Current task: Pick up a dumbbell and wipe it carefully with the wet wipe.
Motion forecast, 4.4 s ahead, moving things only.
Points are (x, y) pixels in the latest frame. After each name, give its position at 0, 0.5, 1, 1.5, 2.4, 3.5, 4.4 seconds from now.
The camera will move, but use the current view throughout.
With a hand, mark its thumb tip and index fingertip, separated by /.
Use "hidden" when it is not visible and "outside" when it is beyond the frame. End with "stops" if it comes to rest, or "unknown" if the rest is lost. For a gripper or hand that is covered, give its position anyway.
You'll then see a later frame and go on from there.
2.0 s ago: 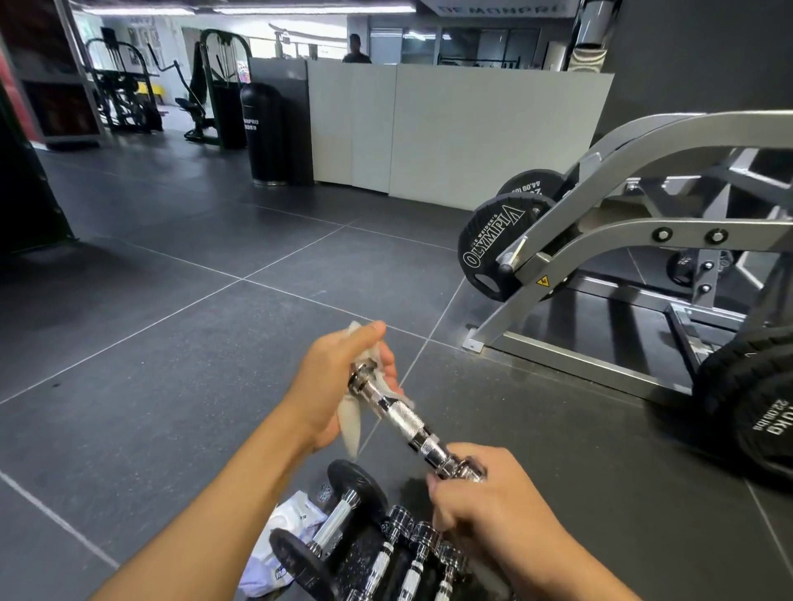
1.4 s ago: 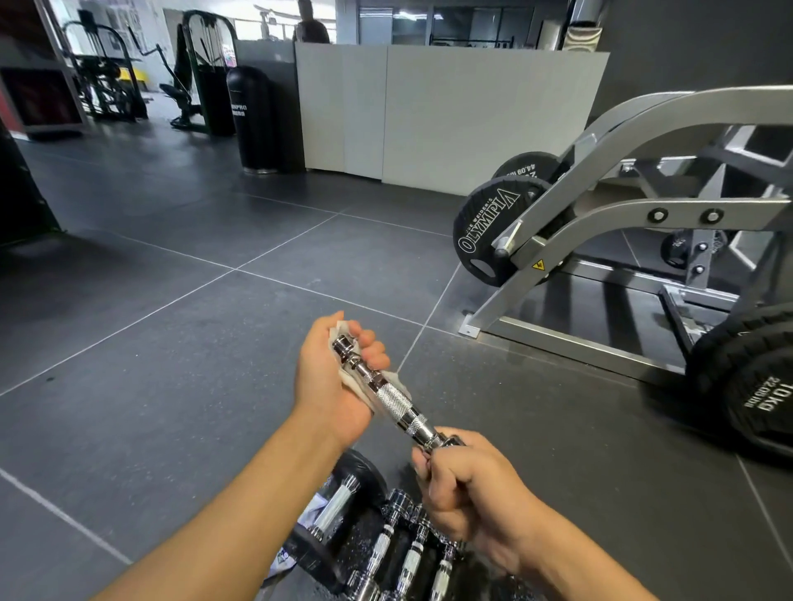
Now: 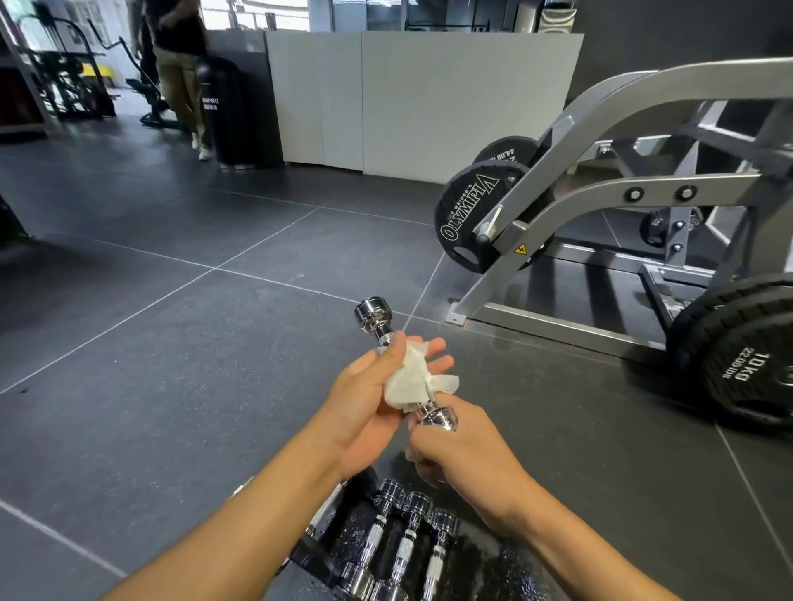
small chrome dumbbell: (406, 366) (393, 392) (401, 390) (395, 405) (487, 378) (497, 388) (491, 395)
white wet wipe: (411, 378) (413, 385) (413, 385) (410, 422) (426, 430) (435, 442) (441, 450)
left hand: (404, 334)/(428, 344) (418, 334)/(423, 362) (407, 322)/(425, 352) (435, 361)/(431, 387) (441, 368)/(459, 417) (435, 382)/(458, 419) (461, 416)/(463, 431)
right hand: (414, 448)/(423, 436) (395, 401)/(392, 380) (408, 417)/(418, 420) (432, 378)/(421, 377) (512, 310)/(499, 352) (527, 321)/(518, 366) (523, 319)/(520, 367)

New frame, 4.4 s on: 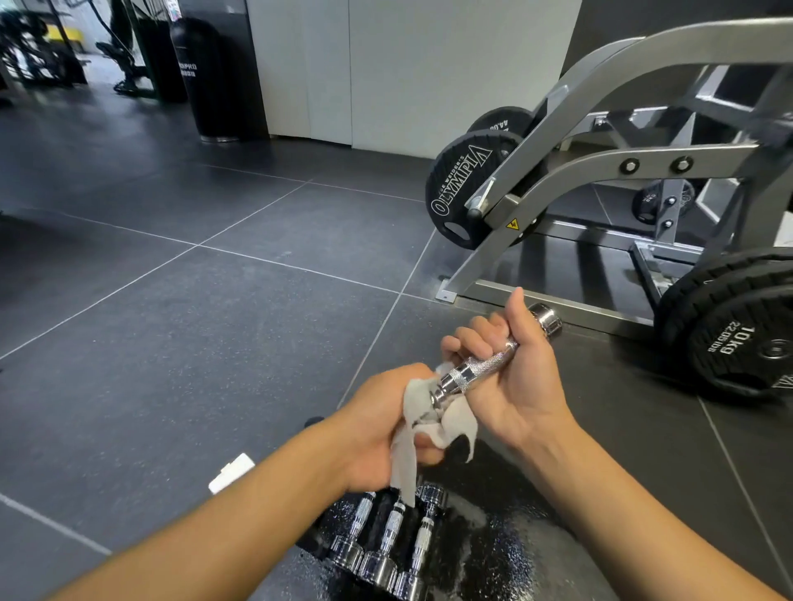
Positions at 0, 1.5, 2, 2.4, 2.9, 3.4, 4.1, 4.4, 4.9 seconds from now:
small chrome dumbbell: (481, 367) (471, 366) (454, 380) (448, 385) (424, 419) (428, 414) (423, 399) (418, 390) (422, 388)
white wet wipe: (429, 424) (445, 403) (442, 455) (431, 455) (366, 493) (425, 422) (417, 408) (413, 402) (381, 463)
left hand: (449, 389)/(452, 404) (445, 381)/(484, 372) (463, 418)/(463, 408) (468, 422)/(471, 426) (448, 477)/(423, 470) (424, 414)/(410, 401) (435, 420)/(413, 415) (423, 402)/(398, 398) (446, 416)/(427, 411)
right hand: (515, 287)/(512, 337) (472, 305)/(435, 322) (430, 329)/(408, 340) (435, 327)/(423, 361) (425, 367)/(407, 365) (436, 388)/(437, 407) (429, 359)/(428, 362) (450, 346)/(459, 356) (427, 353)/(428, 357)

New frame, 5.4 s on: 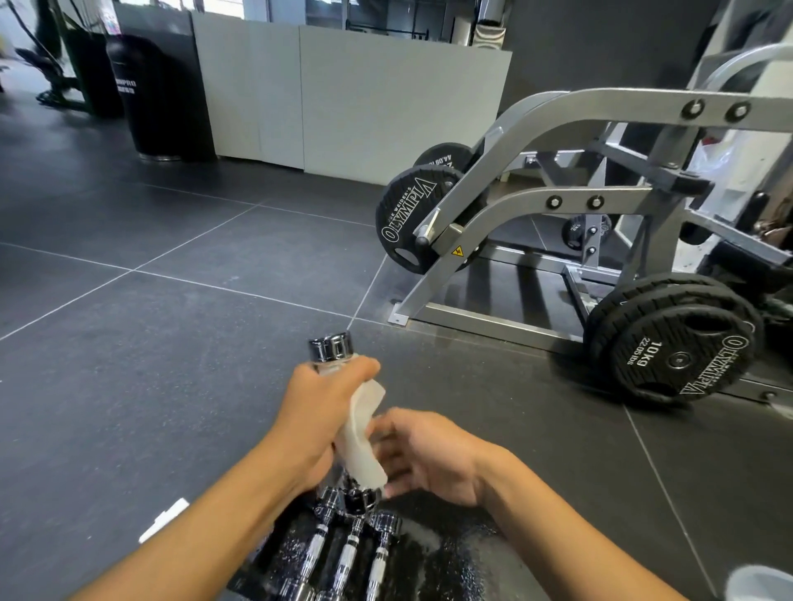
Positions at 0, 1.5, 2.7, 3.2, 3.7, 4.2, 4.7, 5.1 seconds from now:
small chrome dumbbell: (347, 424) (312, 416) (319, 424) (342, 395) (360, 403) (396, 410) (413, 405) (415, 412)
white wet wipe: (361, 431) (310, 371) (287, 367) (356, 393) (359, 430) (379, 441) (380, 433) (377, 453)
left hand: (383, 365)/(369, 379) (330, 330)/(318, 338) (281, 330)/(296, 359) (370, 376)/(373, 370) (382, 417)/(378, 421) (398, 460)/(393, 463) (400, 447)/(377, 473) (377, 409)/(397, 446)
right hand: (367, 424)/(350, 446) (308, 497)/(319, 462) (337, 482)/(337, 465) (333, 459)/(338, 426) (334, 400)/(336, 403) (419, 340)/(364, 357) (440, 336)/(405, 354) (440, 335)/(408, 359)

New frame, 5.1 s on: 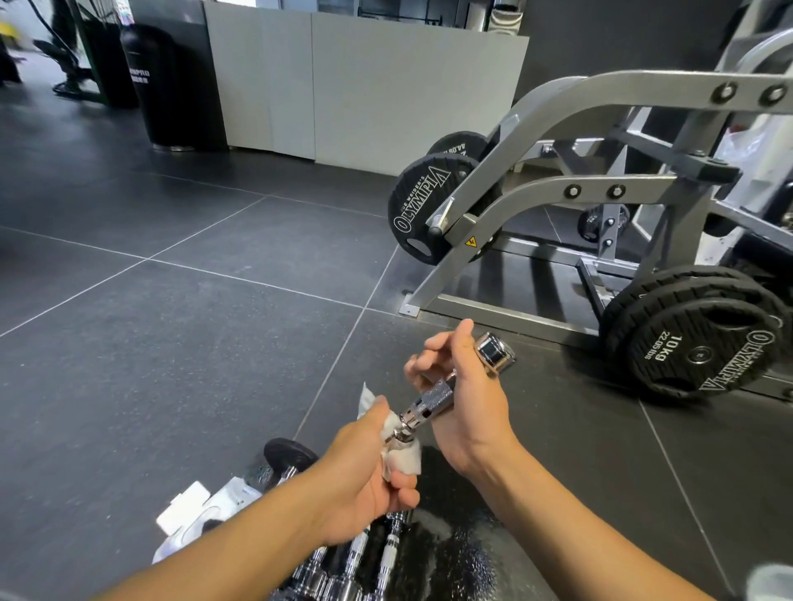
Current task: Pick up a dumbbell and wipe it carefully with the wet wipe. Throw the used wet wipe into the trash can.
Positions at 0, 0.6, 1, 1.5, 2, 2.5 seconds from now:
small chrome dumbbell: (436, 399) (448, 501) (425, 574) (408, 573) (417, 578) (417, 578)
white wet wipe: (393, 440) (364, 418) (351, 423) (355, 426) (403, 413) (657, 456)
left hand: (393, 396)/(413, 434) (383, 390)/(377, 431) (367, 411)/(359, 442) (367, 424)/(365, 442) (421, 452)/(402, 394) (572, 465)/(549, 424)
right hand: (460, 322)/(426, 346) (439, 479)/(439, 479) (423, 573)/(424, 568) (413, 531)/(412, 536) (409, 424)/(402, 406) (662, 469)/(668, 453)

